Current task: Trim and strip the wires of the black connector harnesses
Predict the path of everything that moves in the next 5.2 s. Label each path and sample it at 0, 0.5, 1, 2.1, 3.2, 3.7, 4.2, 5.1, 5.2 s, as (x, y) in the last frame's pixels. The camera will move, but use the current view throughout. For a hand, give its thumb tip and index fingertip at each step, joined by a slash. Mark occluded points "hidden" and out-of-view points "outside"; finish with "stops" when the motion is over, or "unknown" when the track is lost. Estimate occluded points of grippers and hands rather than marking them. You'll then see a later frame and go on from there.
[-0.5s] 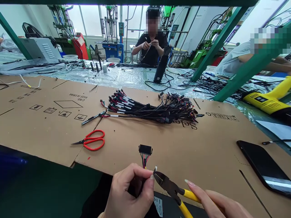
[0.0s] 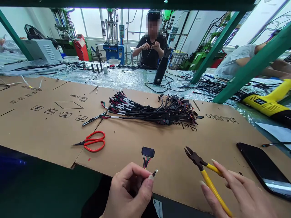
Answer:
black connector wire harness: (147, 158) (150, 158) (166, 174) (158, 162) (160, 166) (157, 164) (164, 169) (167, 180) (170, 177)
yellow-handled wire cutters: hidden (206, 170) (198, 162) stops
left hand: (151, 176)/(150, 182) (152, 172)/(150, 181) (160, 189)/(163, 191) (152, 181)/(162, 181) (151, 181)/(163, 183) (151, 183)/(163, 183) (152, 185)/(164, 192) (153, 187)/(160, 195) (154, 190)/(162, 198)

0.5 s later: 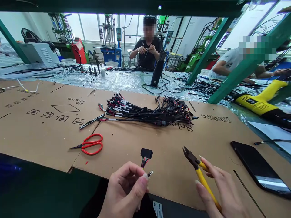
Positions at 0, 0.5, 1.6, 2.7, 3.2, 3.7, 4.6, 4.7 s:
black connector wire harness: (145, 159) (161, 174) (153, 162) (155, 165) (152, 164) (158, 168) (161, 179) (163, 176)
yellow-handled wire cutters: (199, 168) (189, 160) stops
left hand: (147, 172)/(145, 181) (155, 188)/(159, 191) (147, 181)/(157, 180) (146, 181)/(157, 182) (146, 182)/(157, 182) (147, 185)/(158, 190) (148, 186)/(155, 194) (149, 189)/(157, 197)
right hand: (196, 177)/(198, 158) (173, 187)/(167, 177) (166, 180)/(158, 173) (164, 185)/(156, 177) unknown

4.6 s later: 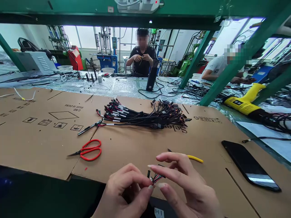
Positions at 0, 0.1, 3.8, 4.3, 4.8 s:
black connector wire harness: (157, 177) (158, 174) (143, 155) (141, 154) (156, 174)
yellow-handled wire cutters: (183, 157) (183, 157) hidden hidden (184, 169)
left hand: (145, 185)/(151, 192) (147, 188)/(153, 195) (138, 168)/(145, 168) (134, 174)/(144, 174) (149, 195)/(156, 195)
right hand: (160, 179)/(151, 171) (155, 179)/(148, 179) unknown

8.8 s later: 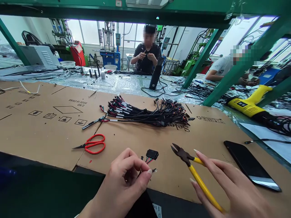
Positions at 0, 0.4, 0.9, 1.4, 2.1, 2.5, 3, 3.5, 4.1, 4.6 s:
black connector wire harness: (150, 159) (155, 164) (165, 172) (166, 175) (164, 168) (165, 166) (163, 167) (169, 176) (164, 172) (165, 168)
yellow-handled wire cutters: (193, 165) (180, 157) (187, 157) stops
left hand: (147, 170)/(149, 177) (155, 170)/(149, 180) (166, 181)/(158, 185) (156, 175)/(161, 180) (152, 177)/(161, 179) (152, 174)/(159, 175) (150, 178)/(160, 181) (155, 177)/(162, 182) (157, 172)/(155, 183) (158, 174)/(158, 184)
right hand: (192, 176)/(192, 150) (177, 164)/(175, 153) (167, 175)/(164, 179) (166, 167)/(165, 169) (172, 174)/(164, 170) (170, 174)/(164, 170) (171, 173)/(162, 170) (172, 172)/(162, 163) (163, 168)/(157, 167) (164, 172)/(156, 175)

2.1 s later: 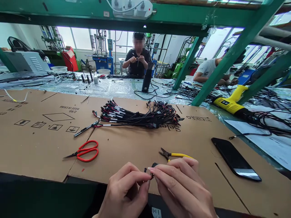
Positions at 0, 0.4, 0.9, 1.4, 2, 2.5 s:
black connector wire harness: (153, 169) (153, 166) (152, 168) (158, 176) (153, 172) (154, 168)
left hand: (142, 179)/(151, 180) (143, 176)/(149, 176) (141, 180)/(149, 182) (145, 178)/(151, 183) (147, 173)/(146, 185) (148, 175)/(149, 185)
right hand: (161, 173)/(152, 170) (158, 174)/(152, 170) (160, 173)/(150, 171) (159, 172)/(150, 164) (152, 169)/(146, 169) (152, 173)/(145, 176)

